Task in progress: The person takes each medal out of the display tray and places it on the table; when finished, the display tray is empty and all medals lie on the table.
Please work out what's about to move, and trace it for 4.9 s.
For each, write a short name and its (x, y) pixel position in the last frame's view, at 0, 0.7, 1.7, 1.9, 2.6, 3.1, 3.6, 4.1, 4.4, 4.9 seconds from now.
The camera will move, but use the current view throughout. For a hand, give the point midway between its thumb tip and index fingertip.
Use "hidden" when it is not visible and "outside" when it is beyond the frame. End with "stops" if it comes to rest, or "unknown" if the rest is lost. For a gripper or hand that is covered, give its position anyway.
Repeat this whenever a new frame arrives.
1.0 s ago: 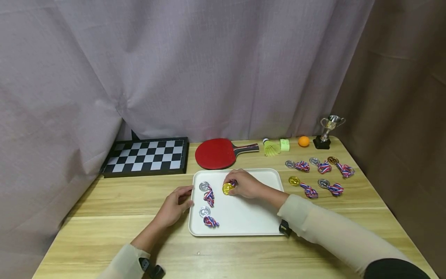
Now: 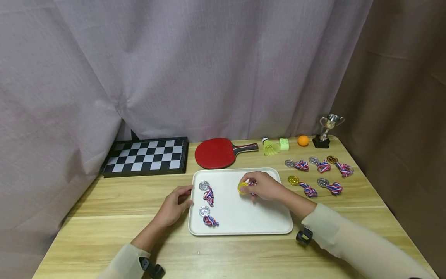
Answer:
gold medal with striped ribbon: (244, 188) (293, 183) (352, 185) stops
right hand: (248, 188) (299, 181) (361, 182) (359, 183) (360, 184) (360, 183) (360, 177) (330, 171) (305, 171) (259, 177)

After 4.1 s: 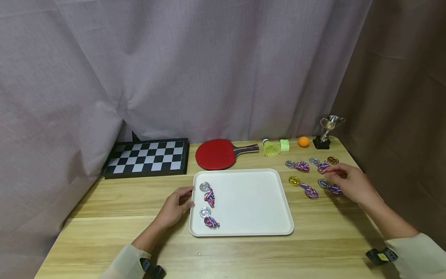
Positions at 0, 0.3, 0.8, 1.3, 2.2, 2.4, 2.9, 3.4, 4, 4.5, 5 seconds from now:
silver medal with striped ribbon: (207, 191) (207, 191) (207, 191) (207, 191) (208, 191) (208, 191) (207, 189) (212, 183) (245, 188) (284, 199) (306, 210)
right hand: (331, 172) (305, 172) (260, 178) (228, 183) (213, 187) (213, 188) (213, 182) (217, 176) (246, 180) (285, 191) (307, 203)

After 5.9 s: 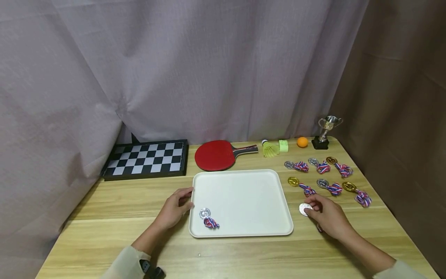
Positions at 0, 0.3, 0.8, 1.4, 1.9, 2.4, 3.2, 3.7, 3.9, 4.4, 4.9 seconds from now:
silver medal with striped ribbon: (208, 217) (208, 217) (208, 217) (208, 217) (208, 217) (208, 217) (208, 217) (208, 216) (208, 215) (213, 208) (239, 203)
right hand: (311, 205) (312, 205) (309, 200) (273, 197) (236, 202) (213, 206) (213, 212) (214, 210) (213, 209) (217, 203) (241, 198)

